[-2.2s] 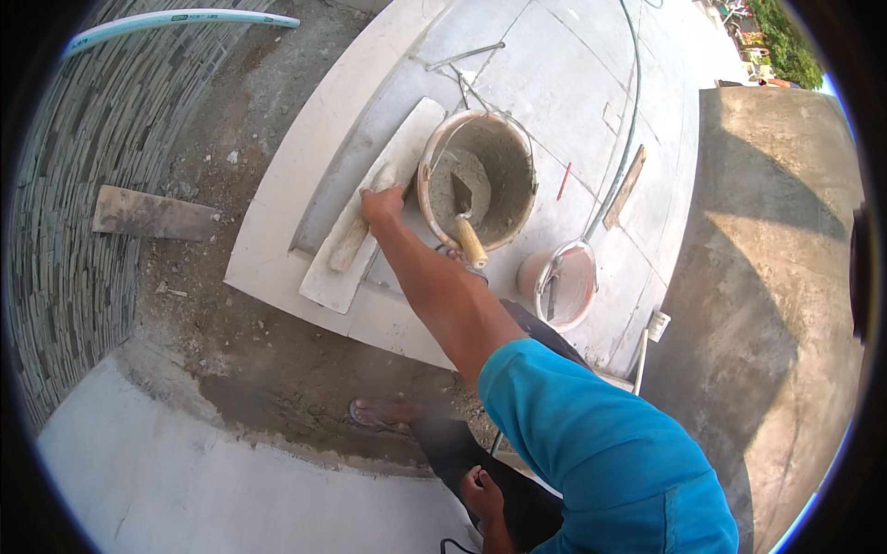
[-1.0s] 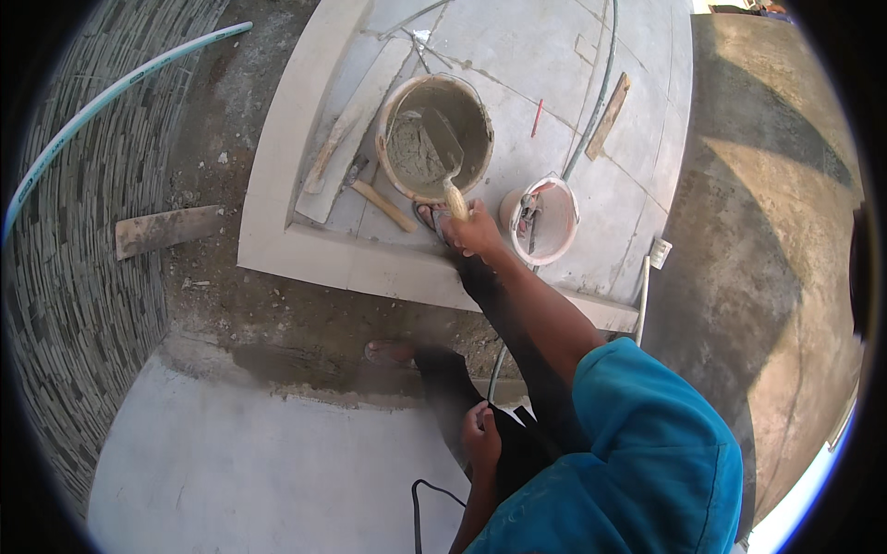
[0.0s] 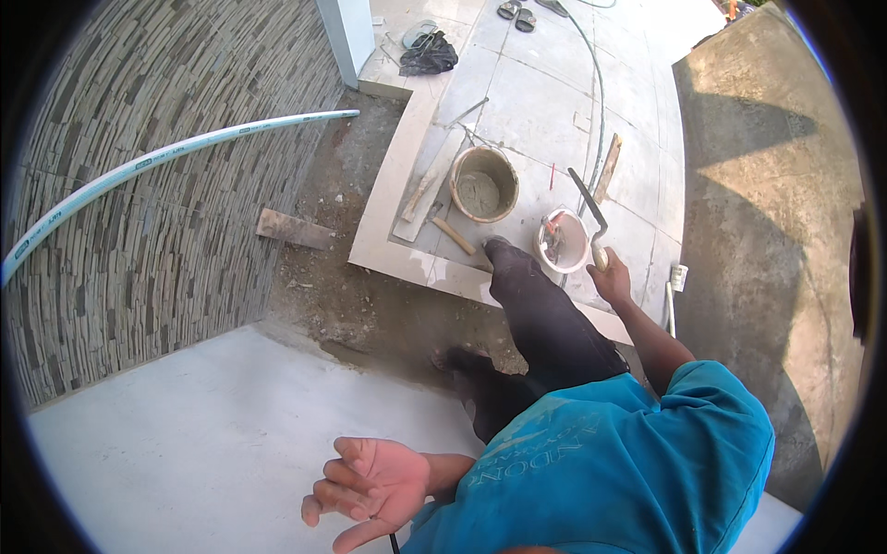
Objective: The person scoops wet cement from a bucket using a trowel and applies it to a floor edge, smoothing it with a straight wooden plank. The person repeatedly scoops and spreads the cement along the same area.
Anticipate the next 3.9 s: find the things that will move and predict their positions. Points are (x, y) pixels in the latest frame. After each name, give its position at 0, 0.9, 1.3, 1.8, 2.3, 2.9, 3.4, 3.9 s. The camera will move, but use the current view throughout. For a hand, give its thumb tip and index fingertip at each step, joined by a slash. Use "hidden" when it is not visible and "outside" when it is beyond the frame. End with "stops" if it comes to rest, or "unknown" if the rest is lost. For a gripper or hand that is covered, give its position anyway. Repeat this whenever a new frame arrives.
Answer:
steel trowel with wooden handle: (593, 219) (583, 149) (577, 155) (591, 122) (555, 194) (492, 290) (343, 288) (351, 313)
right hand: (584, 270)/(595, 254) (585, 198)/(592, 195) (569, 182)/(576, 182) (561, 136)/(578, 147) (534, 217)/(553, 224) (460, 282)/(468, 297) (327, 265)/(320, 281) (338, 296)/(333, 309)

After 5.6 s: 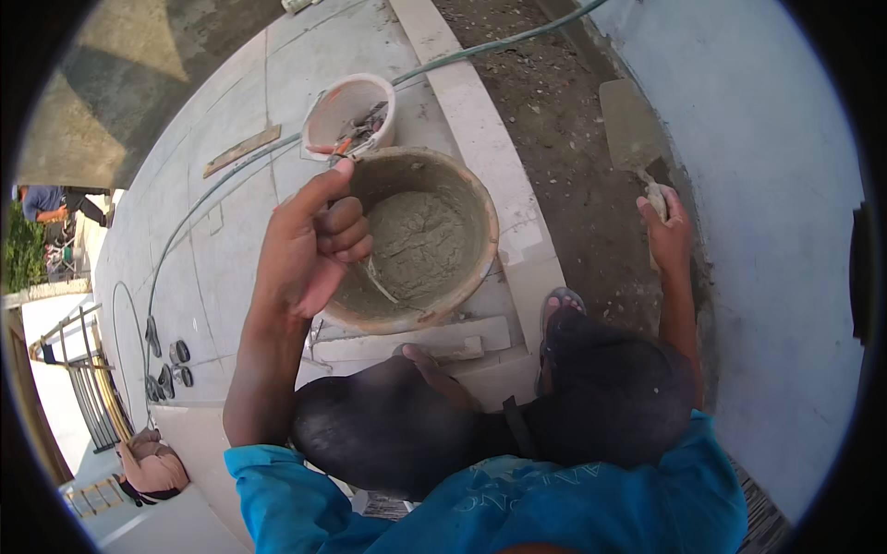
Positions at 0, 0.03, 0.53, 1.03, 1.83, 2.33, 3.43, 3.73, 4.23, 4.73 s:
steel trowel with wooden handle: (636, 145) (639, 147) (635, 298) (633, 259) (645, 247) (662, 251) (636, 285) (639, 272) (649, 286) (660, 294)
orange cement bucket with wire handle: (406, 241) (415, 234) (552, 178) (529, 168) (485, 167) (494, 168) (512, 168) stops
left hand: (340, 163)/(322, 202) (347, 149)/(330, 186) (479, 84)/(473, 106) (418, 84)/(418, 102) (367, 145)/(376, 157) (373, 162)/(384, 177) (346, 258)/(338, 252) (358, 264)/(352, 258) (355, 262)/(351, 255) (355, 273)/(352, 265)
right hand: (639, 196)/(647, 185) (647, 209)/(656, 198) (634, 329)/(646, 326) (637, 286)/(648, 281) (646, 278)/(657, 272) (659, 284)/(670, 279) (639, 313)/(650, 309) (645, 299)/(654, 295) (655, 311)/(664, 307) (656, 321)/(668, 319)

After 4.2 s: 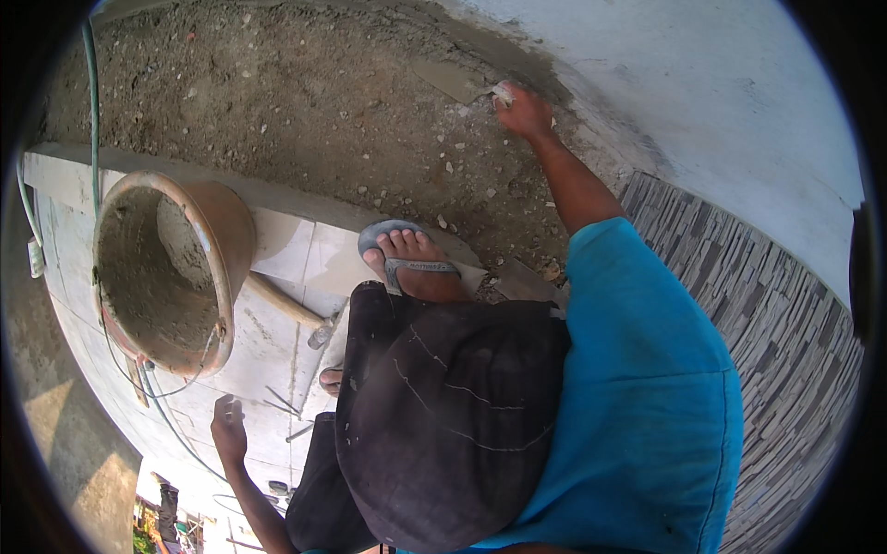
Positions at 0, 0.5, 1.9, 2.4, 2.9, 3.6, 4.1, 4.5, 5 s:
steel trowel with wooden handle: (462, 83) (480, 81) (484, 107) (507, 109) (523, 112) (233, 89) (264, 42) (246, 20) (274, 15)
left hand: (236, 404)/(230, 398) (244, 406)/(239, 399) (230, 396)/(228, 390) (230, 397)/(228, 391) (234, 402)/(230, 395) (235, 409)/(231, 404) (223, 489)/(216, 481) (205, 452)/(208, 444) (141, 421)/(156, 424)
right hand: (493, 102)/(502, 84) (505, 112)/(518, 95) (513, 128)/(525, 114) (535, 131)/(543, 116) (549, 134)/(561, 120) (327, 117)/(321, 89) (295, 52)/(300, 31) (271, 26)/(279, 8) (299, 28)/(310, 7)

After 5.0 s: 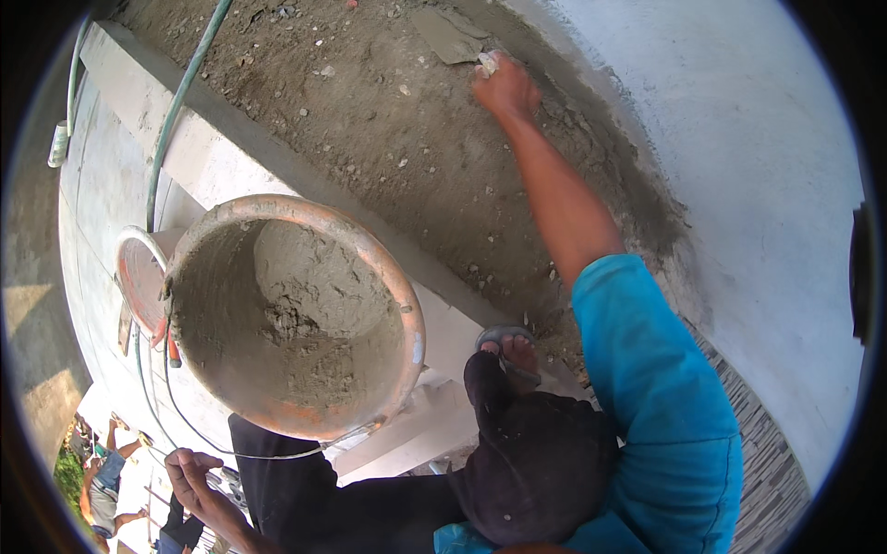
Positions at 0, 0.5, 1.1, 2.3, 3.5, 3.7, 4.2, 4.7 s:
steel trowel with wooden handle: (457, 40) (473, 59) (476, 94) (521, 86) (411, 13) (422, 16) (382, 59) (487, 128)
left hand: (179, 452)/(195, 456) (172, 426)/(166, 406) (182, 430)/(173, 411) (178, 427)/(176, 405) (167, 423)/(175, 407) (168, 424)/(173, 405) (170, 419)/(175, 397) (159, 414)/(156, 385)
right hand: (480, 73)/(495, 54) (545, 145)/(544, 109) (504, 132)/(516, 112) (552, 140)/(564, 120) (435, 42)/(450, 23) (447, 45)/(461, 28) (501, 150)/(501, 105) (520, 210)/(528, 179)

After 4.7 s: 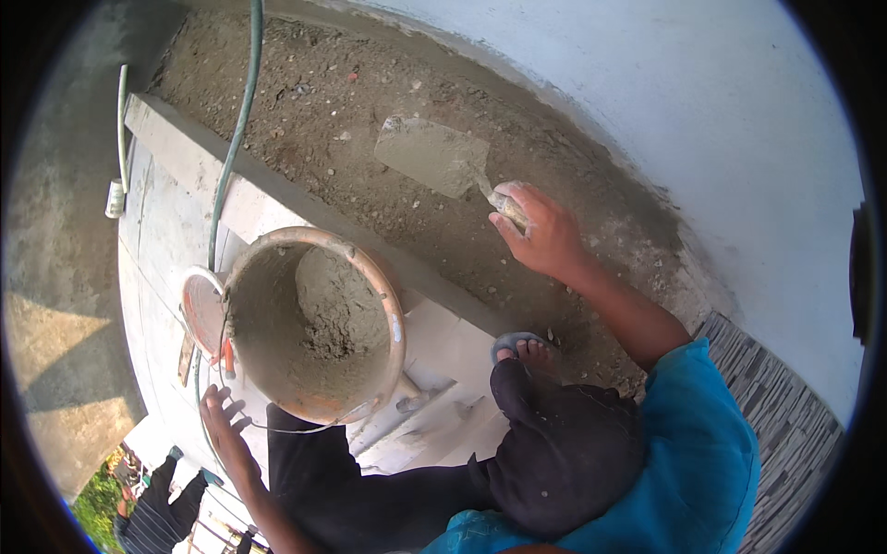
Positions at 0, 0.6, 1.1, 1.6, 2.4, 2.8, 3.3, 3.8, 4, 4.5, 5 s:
steel trowel with wooden handle: (448, 163) (532, 177) (535, 154) (549, 157) (562, 153) (567, 136) (537, 128) (558, 139) (574, 169) (540, 222) (574, 158)
right hand: (490, 223)/(492, 196) (545, 217)/(552, 197) (548, 196)/(554, 177) (561, 201)/(569, 186) (570, 193)/(580, 176) (574, 184)/(583, 168) (545, 175)/(553, 158) (563, 185)/(575, 168) (584, 205)/(594, 191) (577, 244)/(580, 229) (584, 197)/(593, 183)

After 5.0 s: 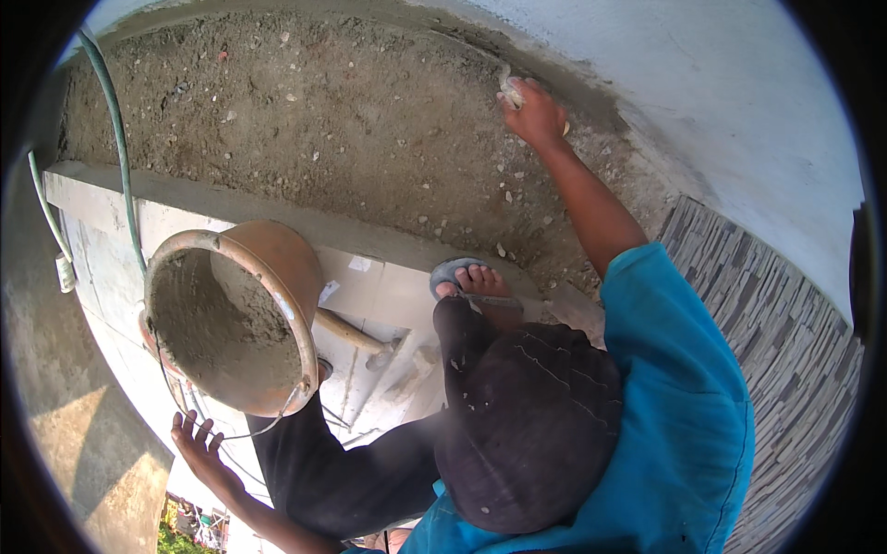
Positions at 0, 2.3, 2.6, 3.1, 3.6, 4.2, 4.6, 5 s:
steel trowel with wooden handle: (482, 58) (286, 221) (177, 277) (355, 239) (288, 311) (251, 353) (244, 331) (324, 225)
orange cement bucket with wire handle: (233, 319) (232, 271) (230, 297) (277, 329) (267, 327) (260, 314) (260, 320) (266, 335)
left hand: (174, 432)/(178, 413) (213, 344)/(212, 350) (193, 370)/(184, 365) (235, 387)/(210, 382) (211, 391)/(188, 376) (189, 380)/(173, 364) (171, 380)/(170, 365) (175, 387)/(171, 361)
right hand: (502, 97)/(511, 81) (317, 210)/(302, 186) (237, 261)/(202, 230) (373, 262)/(392, 234) (336, 318)/(335, 277) (301, 336)/(291, 325) (300, 323)/(288, 311) (348, 240)/(354, 203)

